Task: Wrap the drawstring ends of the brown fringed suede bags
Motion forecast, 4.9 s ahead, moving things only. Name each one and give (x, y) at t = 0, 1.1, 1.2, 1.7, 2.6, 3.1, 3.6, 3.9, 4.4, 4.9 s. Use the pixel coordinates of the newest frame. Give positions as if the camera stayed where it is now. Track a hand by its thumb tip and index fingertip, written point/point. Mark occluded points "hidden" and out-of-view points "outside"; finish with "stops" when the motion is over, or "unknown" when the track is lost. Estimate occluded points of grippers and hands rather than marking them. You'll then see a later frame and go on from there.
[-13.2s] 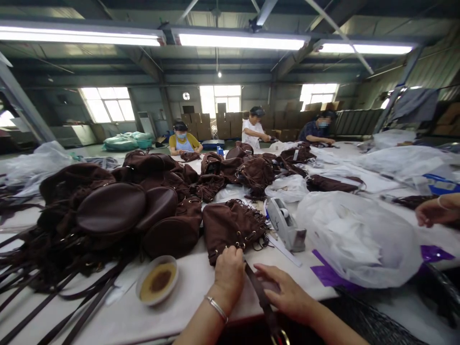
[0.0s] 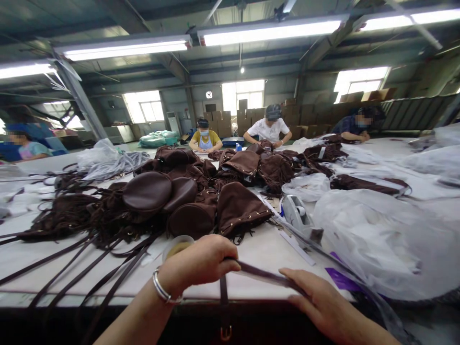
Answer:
long brown strap in clear plastic sleeve: (262, 274) (241, 284) (242, 286) (233, 272) (240, 255) (253, 265) (258, 257) (258, 235) (264, 264) (261, 229)
left hand: (239, 268)/(237, 272) (231, 246)/(234, 247) (229, 246)/(233, 247) (218, 234)/(223, 237) (242, 260)/(249, 263) (251, 276)/(251, 289) (259, 302)/(256, 296) (252, 250)/(248, 235) (250, 265)/(250, 273) (252, 253)/(256, 256)
right hand: (290, 295)/(282, 279) (258, 310)/(253, 319) (256, 308)/(253, 318) (247, 310)/(244, 304) (244, 272)/(242, 282) (266, 240)/(249, 231) (279, 214)/(273, 213) (270, 235)/(266, 239) (279, 257)/(261, 259) (287, 220)/(278, 221)

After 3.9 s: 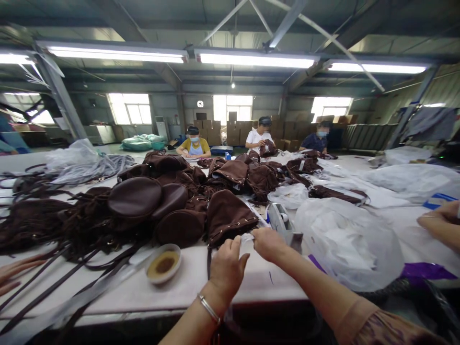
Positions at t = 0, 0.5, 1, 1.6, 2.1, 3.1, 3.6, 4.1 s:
long brown strap in clear plastic sleeve: (247, 240) (252, 268) (250, 234) (246, 220) (248, 260) (248, 265) (251, 264) (255, 265)
left hand: (242, 254)/(238, 240) (240, 270)/(239, 278) (242, 257)/(246, 260) (242, 248)/(231, 223) (243, 258)/(242, 260) (238, 265)/(239, 268) (250, 274)/(248, 274) (256, 272)/(250, 269)
right hand: (258, 240)/(254, 244) (266, 260)/(250, 263) (274, 224)/(266, 225) (263, 230)/(259, 234) (261, 268)/(259, 274) (253, 268)/(255, 275) (255, 263)/(254, 260) (247, 258)/(251, 267)

